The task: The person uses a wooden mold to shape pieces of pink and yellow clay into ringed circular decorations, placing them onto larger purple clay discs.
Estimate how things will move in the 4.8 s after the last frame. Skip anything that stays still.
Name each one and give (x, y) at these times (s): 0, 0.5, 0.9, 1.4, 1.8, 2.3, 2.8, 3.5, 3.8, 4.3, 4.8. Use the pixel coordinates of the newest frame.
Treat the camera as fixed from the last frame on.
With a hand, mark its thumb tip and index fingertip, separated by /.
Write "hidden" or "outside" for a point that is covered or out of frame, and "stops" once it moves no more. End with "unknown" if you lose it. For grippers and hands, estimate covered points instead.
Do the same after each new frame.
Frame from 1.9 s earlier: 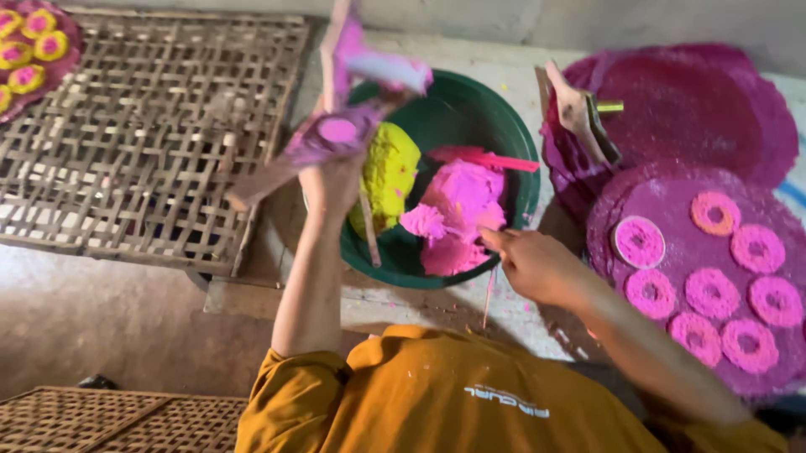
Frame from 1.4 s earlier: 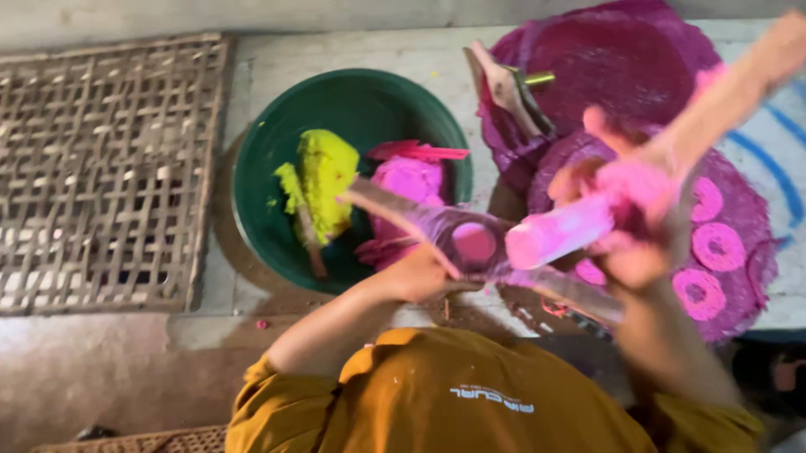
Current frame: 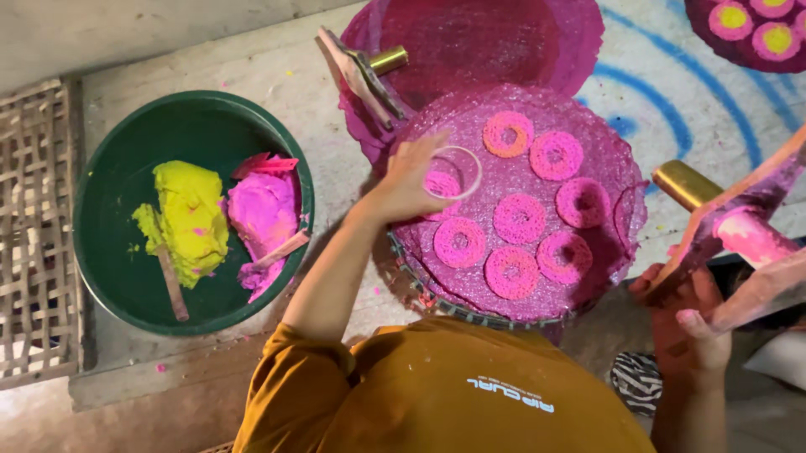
pink-stained wooden press with wide brass nozzle: (743, 233) (741, 232) (724, 230) (706, 229) (706, 227) (726, 246) (698, 220) (549, 188) (530, 146) (506, 147) (490, 135)
thin white ring: (452, 172) (480, 169) (474, 183) stops
pink clay ring: (440, 190) (439, 196) (439, 201) (238, 187) hidden hidden hidden hidden hidden hidden hidden
left hand: (448, 206)/(446, 134) (476, 196)/(469, 117) (433, 221)/(442, 182) (233, 210)/(238, 169) (431, 219)/(423, 192) (411, 203)/(412, 196) (242, 225)/(254, 206) (438, 152)/(465, 95) (400, 92)/(428, 60) (398, 97)/(416, 90) (397, 73)/(412, 66)
right hand: (688, 315)/(674, 262) (678, 316)/(671, 255) (669, 306)/(657, 252) (668, 310)/(657, 262) (660, 309)/(645, 251) (668, 322)/(667, 273) (650, 304)/(651, 244) (643, 193)/(593, 234) (605, 141)/(597, 175) (559, 150)/(556, 207) (540, 152)/(547, 206)

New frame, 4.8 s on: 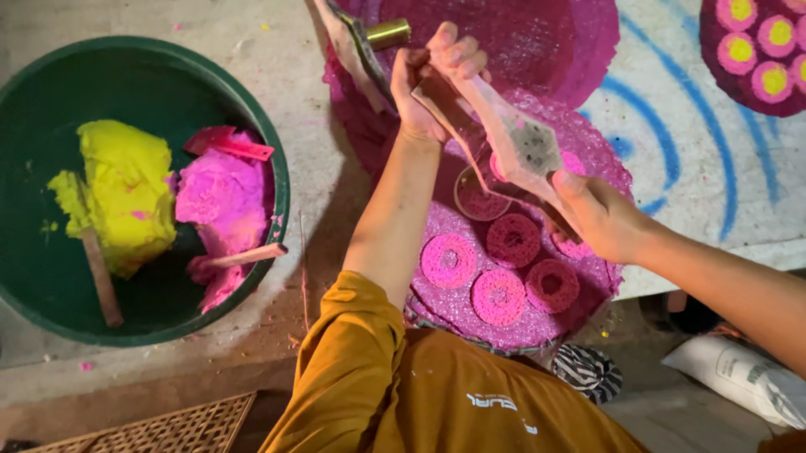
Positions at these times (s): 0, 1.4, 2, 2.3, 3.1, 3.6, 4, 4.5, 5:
pink-stained wooden press with wide brass nozzle: (514, 148) (666, 219) (468, 176) (461, 180) (512, 165) (719, 193) (732, 222) (670, 222) (636, 232)
thin white ring: (482, 193) (433, 207) (433, 208) (433, 208) (433, 208) (437, 186) (452, 131) (442, 150) (433, 232)
round tray with purple sheet and pink rings: (506, 224) (506, 224) (506, 224) (506, 224) (506, 224) (506, 224) (506, 224) (519, 229) (530, 245)
left hand: (421, 54)/(440, 50) (435, 228)/(409, 147) (307, 101)/(353, 107) (321, 116)/(356, 124) (396, 135)/(425, 113) (434, 220)/(438, 142) (441, 154)/(444, 72) (395, 187)/(388, 154) (431, 276)/(409, 193)
right hand: (564, 177)/(554, 231) (743, 289)/(632, 252) (524, 175)/(525, 231) (508, 186)/(531, 239) (575, 185)/(580, 230) (781, 263)/(664, 260) (778, 292)/(665, 270) (721, 286)/(621, 270) (686, 293)/(597, 278)

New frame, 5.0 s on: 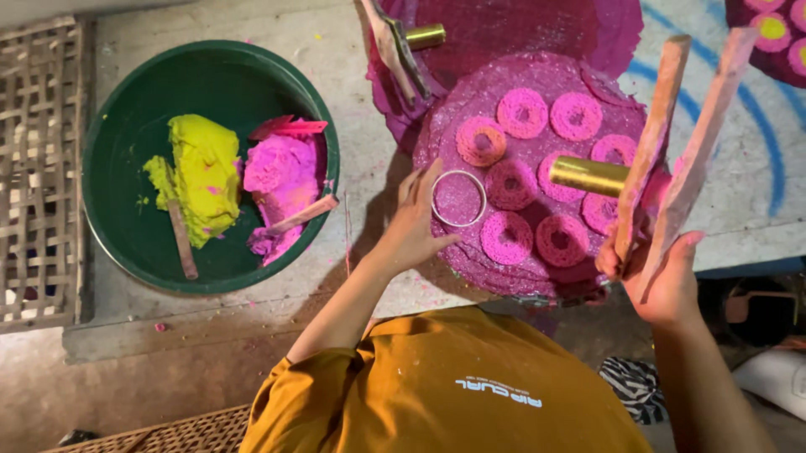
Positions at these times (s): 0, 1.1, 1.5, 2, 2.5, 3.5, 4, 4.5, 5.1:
pink-stained wooden press with wide brass nozzle: (655, 186) (493, 163) (492, 175) (470, 170) (539, 156) outside (503, 13) stops
yellow-stained wooden press with narrow brass nozzle: (394, 48) (394, 48) (394, 48) (394, 48) (394, 48) (394, 48) (404, 56) outside (499, 149)
thin white ring: (458, 198) (463, 207) (463, 207) (463, 207) (455, 207) (366, 276) (348, 280) stops
left hand: (458, 240)/(436, 161) (379, 99)/(396, 108) (390, 126)/(401, 135) (371, 110)/(381, 127) (457, 181)/(432, 139) (385, 294)/(339, 242) (375, 293)/(316, 253) (317, 261)/(259, 193) (429, 71)/(442, 98)
right hand: (709, 237)/(621, 238) (537, 164)/(554, 215) (532, 173)/(552, 206) (506, 175)/(521, 204) (604, 179)/(586, 218) (524, 42)/(556, 27) (411, 71)/(431, 45) (437, 33)/(419, 59) (559, 153)/(561, 186)

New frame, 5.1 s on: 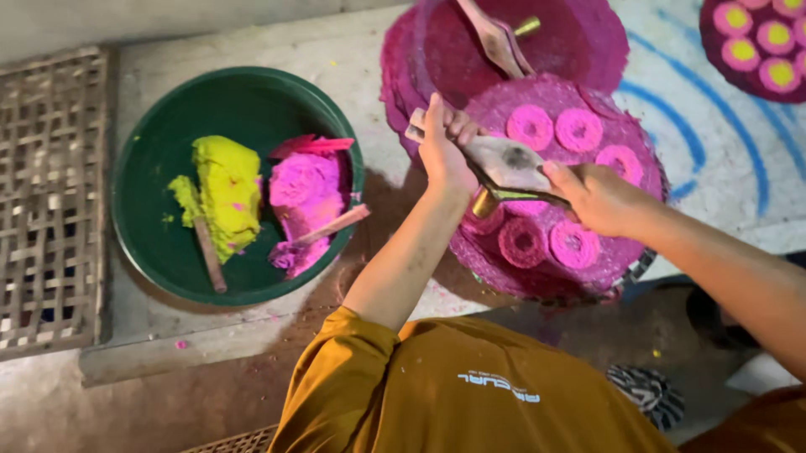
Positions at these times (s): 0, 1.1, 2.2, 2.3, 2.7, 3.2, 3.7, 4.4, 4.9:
yellow-stained wooden press with narrow brass nozzle: (501, 166) (531, 165) (390, 393) (345, 437) outside outside outside outside outside
wooden spatula with yellow clay: (205, 247) (205, 247) (205, 247) (205, 247) (205, 247) (205, 247) (205, 247) (236, 279) (205, 269)
left hand: (434, 98)/(445, 122) (444, 159)/(464, 178) (407, 319)/(431, 278) (378, 372)/(401, 340) (167, 413)/(187, 402) (110, 304)/(143, 264) (110, 310)/(128, 287) (159, 239)/(136, 224) (139, 231)/(119, 219)
right hand: (553, 170)/(554, 200) (564, 182)/(564, 208) (487, 402)/(485, 328) (437, 404)/(406, 323) (245, 419)/(286, 376) (37, 175)/(27, 190) (106, 226)/(84, 181) (261, 290)/(250, 281) (214, 283)/(210, 266)

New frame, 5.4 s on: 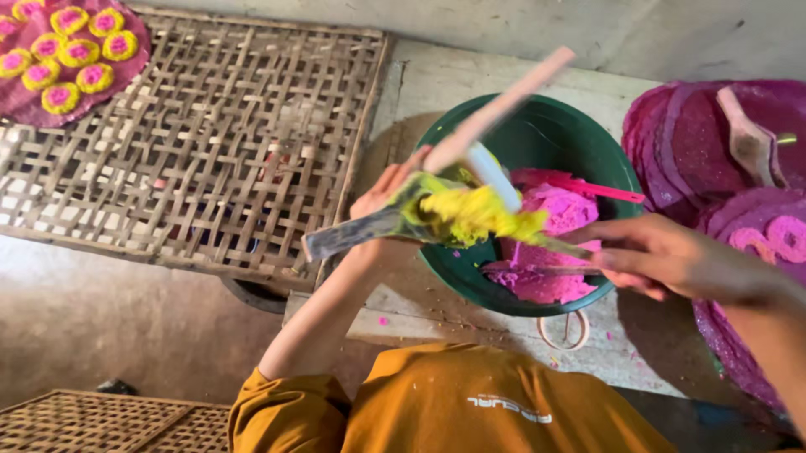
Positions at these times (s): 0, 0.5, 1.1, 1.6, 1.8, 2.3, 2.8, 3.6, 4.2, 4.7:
yellow-stained wooden press with narrow brass nozzle: (431, 201) (436, 227) (446, 221) (439, 202) (396, 181) (398, 154) (379, 138) (374, 162) (369, 143) (378, 142)
wooden spatula with yellow clay: (535, 237) (467, 249) (472, 232) (477, 217) (479, 212) (462, 239) (480, 206) (539, 160) stops
lump of yellow clay: (465, 184) (465, 184) (465, 184) (465, 184) (465, 184) (465, 184) (465, 184) (455, 191) (447, 176) (455, 189)
left hand: (433, 216)/(425, 151) (442, 251)/(437, 232) (462, 237)/(458, 195) (446, 220)/(450, 183) (412, 192)/(397, 151) (419, 171)/(394, 135) (401, 155)/(365, 112) (403, 184)/(395, 174) (400, 163)/(397, 159) (412, 167)/(406, 152)
right hand: (593, 261)/(559, 245) (529, 270)/(487, 244) (484, 246)/(467, 221) (485, 242)/(472, 214) (555, 248)/(522, 204) (486, 267)/(473, 229) (520, 235)/(505, 205) (424, 186)/(455, 143) (451, 120)/(470, 77) (481, 107)/(486, 73)

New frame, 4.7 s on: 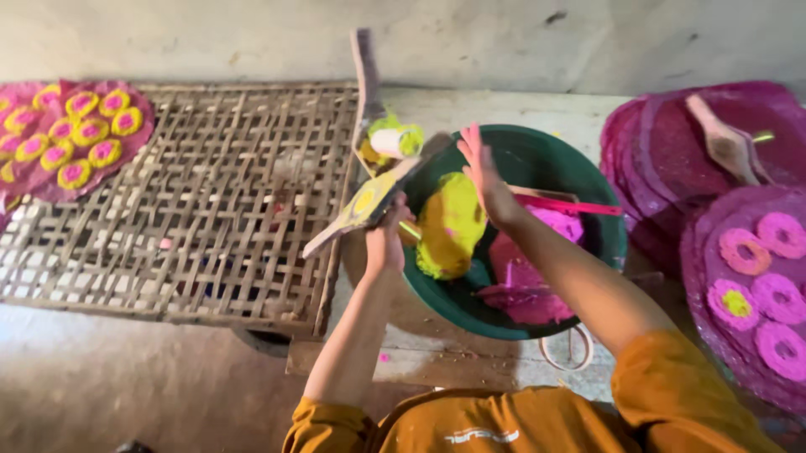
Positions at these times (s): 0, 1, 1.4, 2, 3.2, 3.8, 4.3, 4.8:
yellow-stained wooden press with narrow brass nozzle: (374, 186) outside outside outside (795, 250) outside outside outside
round tray with purple sheet and pink rings: (756, 299) (756, 299) (756, 299) (748, 285) outside stops
left hand: (409, 206)/(402, 192) outside outside (649, 287)/(637, 264) (715, 187)/(731, 195) (748, 229)/(764, 236) outside (734, 167)/(744, 183)
right hand: (468, 144)/(469, 109) outside outside outside outside outside outside outside

